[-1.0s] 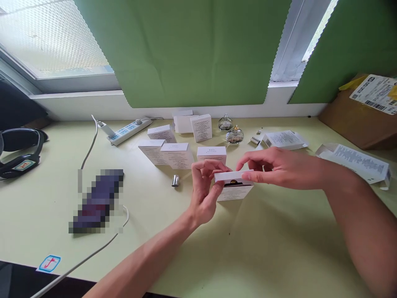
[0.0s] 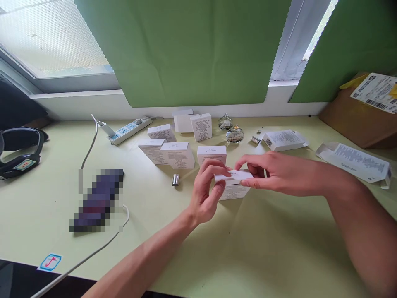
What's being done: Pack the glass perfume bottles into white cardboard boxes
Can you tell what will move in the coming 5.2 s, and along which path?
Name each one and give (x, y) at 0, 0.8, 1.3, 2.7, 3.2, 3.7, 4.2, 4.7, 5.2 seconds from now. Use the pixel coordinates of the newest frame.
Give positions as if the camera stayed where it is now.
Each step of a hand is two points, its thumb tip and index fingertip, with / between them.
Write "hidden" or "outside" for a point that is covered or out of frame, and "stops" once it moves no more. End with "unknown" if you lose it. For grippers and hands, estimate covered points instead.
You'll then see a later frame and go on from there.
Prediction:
white perfume box with printed text: (234, 185) (234, 185) (234, 186) (234, 186) (234, 185) (235, 184) (269, 135) (218, 137) (206, 139)
left hand: (224, 183)/(231, 180) (225, 183)/(233, 181) (227, 183)/(234, 179) (226, 181)/(235, 177) (225, 180)/(235, 177) (226, 180)/(228, 168) (244, 204)/(250, 191) (244, 209)/(253, 196) (244, 210)/(253, 197)
right hand: (242, 183)/(238, 178) (247, 185)/(241, 182) (244, 183)/(240, 182) (243, 186)/(239, 184) (241, 181)/(239, 175) (247, 186)/(247, 178) (276, 130)/(281, 121) (221, 134)/(223, 131) (217, 134)/(218, 130)

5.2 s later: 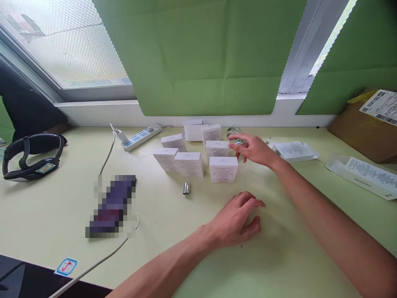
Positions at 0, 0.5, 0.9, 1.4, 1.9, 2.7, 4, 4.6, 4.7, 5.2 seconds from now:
white box with flower picture: (295, 151) (292, 152) (276, 188) (265, 207) (271, 224) (271, 216) (270, 224) (268, 213) (267, 212) (271, 213)
left hand: (257, 222)/(267, 208) (257, 220)/(266, 207) (260, 209)/(255, 186) (256, 204)/(250, 180) (261, 222)/(271, 191) (262, 219)/(263, 185) (248, 203)/(261, 195) (256, 198)/(251, 194) (253, 198)/(247, 193) (279, 250)/(259, 222)
right hand: (230, 144)/(230, 140) (282, 155)/(299, 144) (285, 214)/(275, 170) (285, 181)/(277, 174) (276, 192)/(269, 184) (285, 186)/(273, 178) (276, 203)/(264, 184) (280, 187)/(272, 181) (281, 179)/(277, 175) (249, 147)/(250, 133)

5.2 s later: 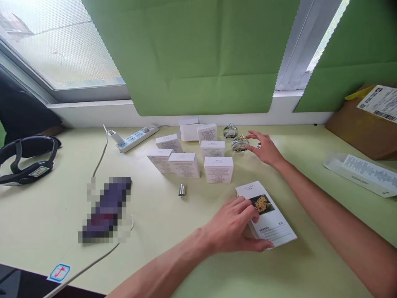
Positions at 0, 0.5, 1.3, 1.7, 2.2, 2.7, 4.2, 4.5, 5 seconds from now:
white perfume box with printed text: (213, 149) (213, 149) (213, 149) (213, 149) (213, 149) (213, 149) (288, 118) (302, 134) (305, 133)
white box with flower picture: (267, 214) (265, 207) (248, 154) stops
round glass perfume bottle with gold neck: (240, 145) (253, 151) (278, 176) (251, 201) stops
flattened white carton: (363, 175) (363, 175) (363, 175) (363, 175) (363, 175) (363, 175) (363, 175) (363, 175) (350, 174)
left hand: (274, 253)/(255, 224) (265, 240)/(253, 229) (256, 215)/(256, 192) (251, 204)/(251, 194) stops
right hand: (245, 146)/(246, 132) (258, 149)/(264, 133) (292, 177)/(295, 154) (264, 205)/(258, 184) (268, 138)/(266, 136) (269, 142)/(266, 141) (297, 115)/(303, 100) (313, 123)/(319, 111) unknown

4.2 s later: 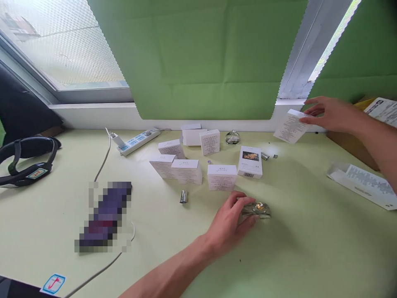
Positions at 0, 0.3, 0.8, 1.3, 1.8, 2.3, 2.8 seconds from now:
white perfume box with printed text: (292, 127) (306, 143) stops
flattened white carton: (366, 184) (366, 184) (354, 184) (343, 185) stops
white perfume box with printed text: (210, 142) (210, 142) (210, 142) (210, 142) (210, 142) (210, 141) (228, 148)
left hand: (256, 219)/(256, 203) (257, 217)/(257, 203) (256, 216)/(256, 204) (256, 216)/(256, 203) (212, 161)/(212, 150) (211, 141)/(209, 133) (226, 140)/(225, 134)
right hand: (300, 124)/(306, 109) (316, 132)/(322, 120) unknown

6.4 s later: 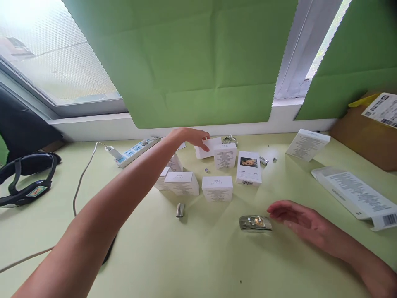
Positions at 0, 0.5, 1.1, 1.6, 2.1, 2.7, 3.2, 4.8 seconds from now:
white perfume box with printed text: (225, 156) (225, 156) (227, 156) (204, 141) (194, 144) (194, 141) stops
white folded cardboard insert: (208, 148) (195, 139) (188, 141) (183, 142) stops
left hand: (209, 151)/(210, 141) (195, 140)/(194, 133) (225, 158)/(225, 147) (203, 141)/(203, 134) (199, 137)/(201, 125) (201, 173)/(209, 167) (205, 169)/(208, 169) (284, 225)/(313, 225)
right hand: (287, 223)/(271, 210) (265, 239)/(255, 217) (264, 231)/(254, 218) (265, 230)/(256, 220) (265, 228)/(257, 220) stops

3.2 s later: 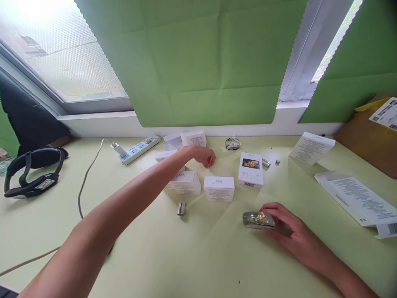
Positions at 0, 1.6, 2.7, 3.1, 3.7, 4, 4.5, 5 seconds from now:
round glass perfume bottle with gold neck: (259, 220) hidden (260, 226) (266, 216) (276, 207) (280, 204) (282, 201) (285, 197)
small silver spray nozzle: (209, 166) hidden (249, 215) (245, 215) hidden hidden hidden (265, 223)
left hand: (207, 169)/(210, 169) (285, 226)/(314, 228) (247, 221)/(255, 215) (245, 219)/(251, 213) (239, 236)/(252, 212) (230, 240)/(253, 222) (231, 228)/(253, 218) (240, 225)/(253, 216)

